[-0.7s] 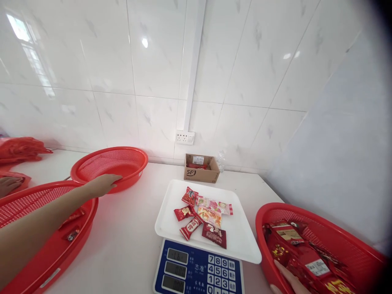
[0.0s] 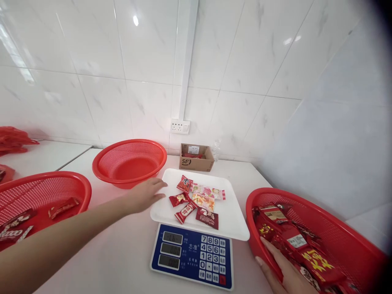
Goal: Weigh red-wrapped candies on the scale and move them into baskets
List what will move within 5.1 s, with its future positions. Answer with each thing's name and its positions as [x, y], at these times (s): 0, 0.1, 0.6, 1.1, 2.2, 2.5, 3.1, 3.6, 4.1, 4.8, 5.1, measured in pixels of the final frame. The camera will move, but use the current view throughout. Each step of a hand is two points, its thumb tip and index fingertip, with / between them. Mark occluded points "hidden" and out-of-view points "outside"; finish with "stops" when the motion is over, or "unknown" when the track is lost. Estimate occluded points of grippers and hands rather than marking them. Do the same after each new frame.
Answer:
small red and gold candy: [178, 199] [179, 199] [169, 174] [116, 174] stops
red candy with white label: [185, 212] [185, 212] [185, 212] [187, 212] [139, 166] stops
red candy with black lettering: [185, 184] [185, 184] [185, 184] [185, 184] [180, 180] [158, 175] [121, 168] stops
long pink and white candy: [208, 192] [208, 192] [208, 192] [208, 192] [208, 192] [208, 192] [211, 187] [175, 179] [139, 172] stops
orange and white candy: [203, 202] [203, 202] [203, 202] [203, 202] [203, 202] [203, 202] [203, 202] [203, 202] [210, 201] [134, 173] [134, 173]
dark red candy packet: [207, 217] [207, 217] [207, 217] [207, 217] [207, 217] [207, 217] [207, 217] [207, 217] [207, 217] [207, 217] [216, 224]
left hand: [165, 194]/[169, 187] [180, 204]/[182, 196] [167, 178]/[171, 176] [190, 219]/[193, 209] [179, 182]/[181, 178] [155, 160]/[155, 156] [199, 187]/[205, 182] [157, 161]/[157, 155] [209, 207]/[206, 198] [171, 174]/[171, 168] [223, 236]/[225, 226]
right hand: [263, 257]/[262, 236] [260, 258]/[261, 236] [259, 249]/[257, 228] [257, 249]/[256, 230] [256, 250]/[254, 231] [257, 250]/[254, 231] [258, 249]/[254, 230] [258, 250]/[254, 230] [258, 249]/[255, 230] [256, 248]/[255, 230] [255, 247]/[253, 229]

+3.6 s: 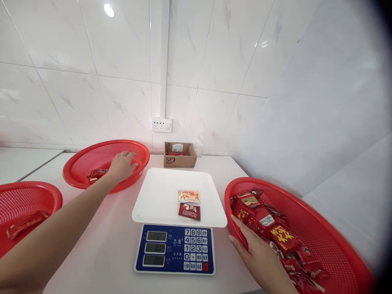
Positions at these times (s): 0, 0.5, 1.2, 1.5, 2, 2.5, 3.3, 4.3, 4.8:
long pink and white candy: [155, 178] [119, 174] stops
orange and white candy: [189, 196] [193, 196] [115, 176] stops
dark red candy packet: [189, 212] [189, 212] [189, 212] [197, 217] [168, 182] [108, 178] stops
left hand: [138, 161]/[138, 156] [191, 202]/[189, 193] [153, 173]/[153, 167] [203, 227]/[206, 217] [166, 182]/[173, 182] [122, 193]/[124, 189] [129, 199]/[132, 198] [131, 200]/[134, 199] [132, 201]/[135, 200]
right hand: [234, 234]/[232, 217] [234, 234]/[232, 217] [233, 233]/[233, 217] [233, 232]/[231, 217] [233, 233]/[233, 217] [237, 228]/[234, 213] [242, 215]/[245, 195] [226, 207]/[226, 198] [230, 203]/[232, 199]

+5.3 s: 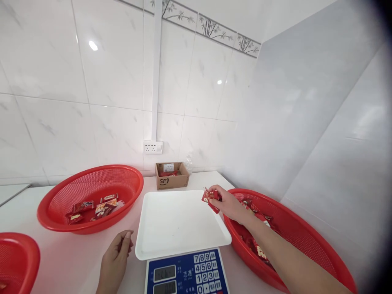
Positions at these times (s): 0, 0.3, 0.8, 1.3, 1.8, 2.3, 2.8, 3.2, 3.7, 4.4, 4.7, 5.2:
red candy with circle pattern: [209, 197] [173, 211] [167, 217] [165, 216] [168, 222] [163, 224] [173, 204] stops
small red and black candy: [215, 196] [190, 201] [188, 212] [191, 211] [187, 209] [183, 207] [185, 202] [186, 198] stops
narrow dark red candy: hidden hidden hidden hidden hidden hidden hidden hidden hidden [251, 210] [200, 220] [193, 222]
right hand: [211, 199]/[208, 194] [187, 205]/[183, 196] [189, 213]/[184, 203] [162, 235]/[162, 213] [178, 210]/[175, 193] [172, 228]/[170, 211] [174, 210]/[171, 198] [244, 236]/[234, 223] [252, 250]/[250, 245] [250, 216]/[246, 200] [204, 217]/[200, 199] [193, 238]/[187, 222]

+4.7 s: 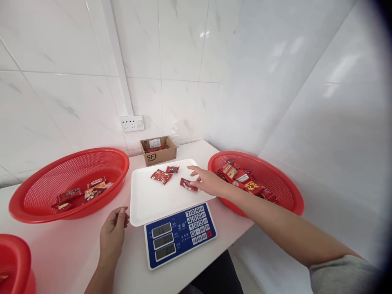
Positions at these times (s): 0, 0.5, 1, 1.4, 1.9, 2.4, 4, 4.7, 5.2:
narrow dark red candy: [189, 185] [182, 188] [185, 182] [181, 175] [176, 172] [181, 174] stops
right hand: [192, 182]/[187, 167] [183, 200]/[177, 188] [190, 177]/[188, 173] [183, 179]/[181, 175] [166, 189]/[161, 183] [225, 186]/[220, 185] [240, 209]/[237, 206] [230, 194]/[229, 194] [227, 185]/[224, 180]

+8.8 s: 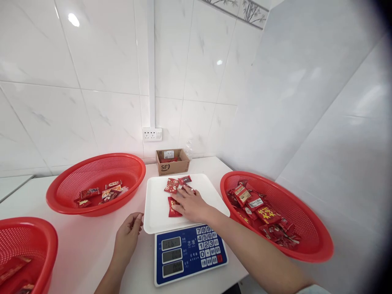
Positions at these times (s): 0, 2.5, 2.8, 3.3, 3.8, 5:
left hand: [143, 214]/[144, 216] [141, 214]/[141, 215] [138, 215]/[138, 216] [140, 216]/[139, 217] [138, 219]/[138, 220] [138, 220]/[139, 221]
right hand: [172, 206]/[170, 195] [255, 217]/[260, 224] [258, 214]/[255, 212] [253, 217]/[251, 213] [253, 217]/[255, 225] [256, 220]/[253, 217]

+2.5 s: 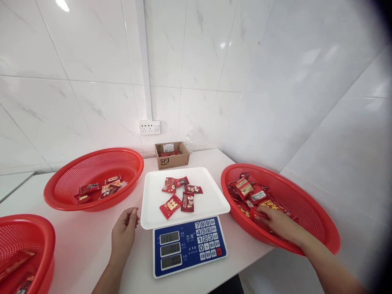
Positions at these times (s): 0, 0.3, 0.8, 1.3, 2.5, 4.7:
bright red candy packet: [257, 214] [260, 207] [256, 211] [260, 216] [261, 215] [207, 254]
left hand: [137, 210]/[139, 210] [135, 211]/[136, 211] [137, 211]/[137, 212] [136, 215]/[136, 214] [135, 216]/[137, 216] [197, 251]/[196, 261]
right hand: [257, 211]/[261, 218] [260, 208]/[256, 205] [255, 211]/[252, 207] [254, 212]/[256, 219] [257, 215]/[254, 211] unknown

